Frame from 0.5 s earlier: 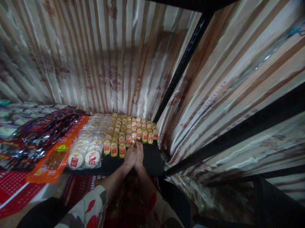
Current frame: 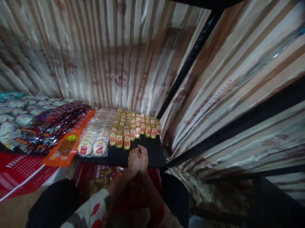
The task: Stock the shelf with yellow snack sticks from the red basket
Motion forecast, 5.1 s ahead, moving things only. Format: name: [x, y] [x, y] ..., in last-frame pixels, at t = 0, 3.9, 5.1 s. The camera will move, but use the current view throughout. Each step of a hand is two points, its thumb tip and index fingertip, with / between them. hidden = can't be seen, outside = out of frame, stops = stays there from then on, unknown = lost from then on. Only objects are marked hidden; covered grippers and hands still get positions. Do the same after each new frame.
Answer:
yellow snack packet with red label: hidden [127, 176] [142, 151]
right hand: [139, 153]/[137, 146] [130, 178]/[128, 176] [144, 155]/[144, 151]

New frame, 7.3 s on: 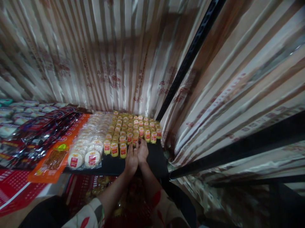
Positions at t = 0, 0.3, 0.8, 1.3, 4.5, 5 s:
yellow snack packet with red label: hidden hidden hidden hidden [111, 187] [125, 179]
left hand: [134, 149]/[133, 143] [134, 149]/[133, 144] [136, 152]/[135, 147] [136, 160]/[138, 157] [106, 191]/[110, 187] [120, 188]/[122, 178]
right hand: [137, 142]/[138, 138] [136, 143]/[139, 138] [137, 147]/[140, 141] [138, 159]/[136, 153] [113, 190]/[111, 186] [127, 187]/[126, 176]

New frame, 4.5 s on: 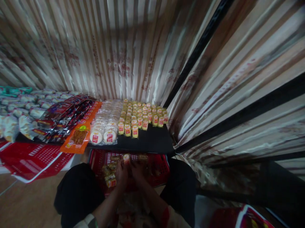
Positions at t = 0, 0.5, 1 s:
yellow snack packet with red label: [126, 160] [139, 152] [152, 136]
left hand: [123, 162]/[125, 160] [136, 157]/[137, 151] [150, 140]/[149, 134]
right hand: [129, 161]/[127, 160] [142, 157]/[140, 151] [155, 139]/[154, 135]

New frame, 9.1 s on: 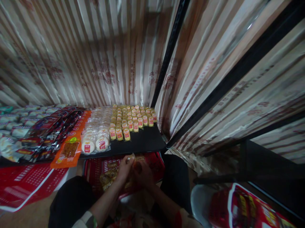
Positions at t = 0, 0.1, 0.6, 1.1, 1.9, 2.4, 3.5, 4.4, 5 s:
yellow snack packet with red label: [132, 158] [134, 156] [140, 147] [142, 140] [147, 130] [147, 126] stops
right hand: [134, 167]/[136, 164] [135, 165]/[137, 162] [142, 154]/[143, 152] [144, 146]/[145, 143] [149, 134]/[150, 132] [149, 131]/[150, 128] [149, 131]/[147, 127] [149, 131]/[147, 129] [142, 150]/[138, 147]

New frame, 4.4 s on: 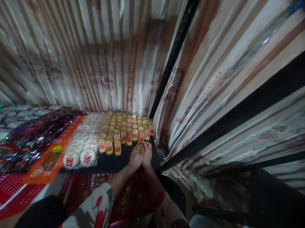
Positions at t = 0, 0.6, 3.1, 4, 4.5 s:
yellow snack packet with red label: hidden hidden [104, 192] [117, 188] [129, 175]
left hand: [142, 148]/[143, 144] [129, 173]/[133, 170] [101, 189]/[103, 189] [113, 190]/[117, 182] [126, 178]/[127, 174]
right hand: [143, 145]/[140, 142] [131, 170]/[128, 165] [111, 188]/[106, 184] [123, 184]/[121, 179] [132, 172]/[132, 165]

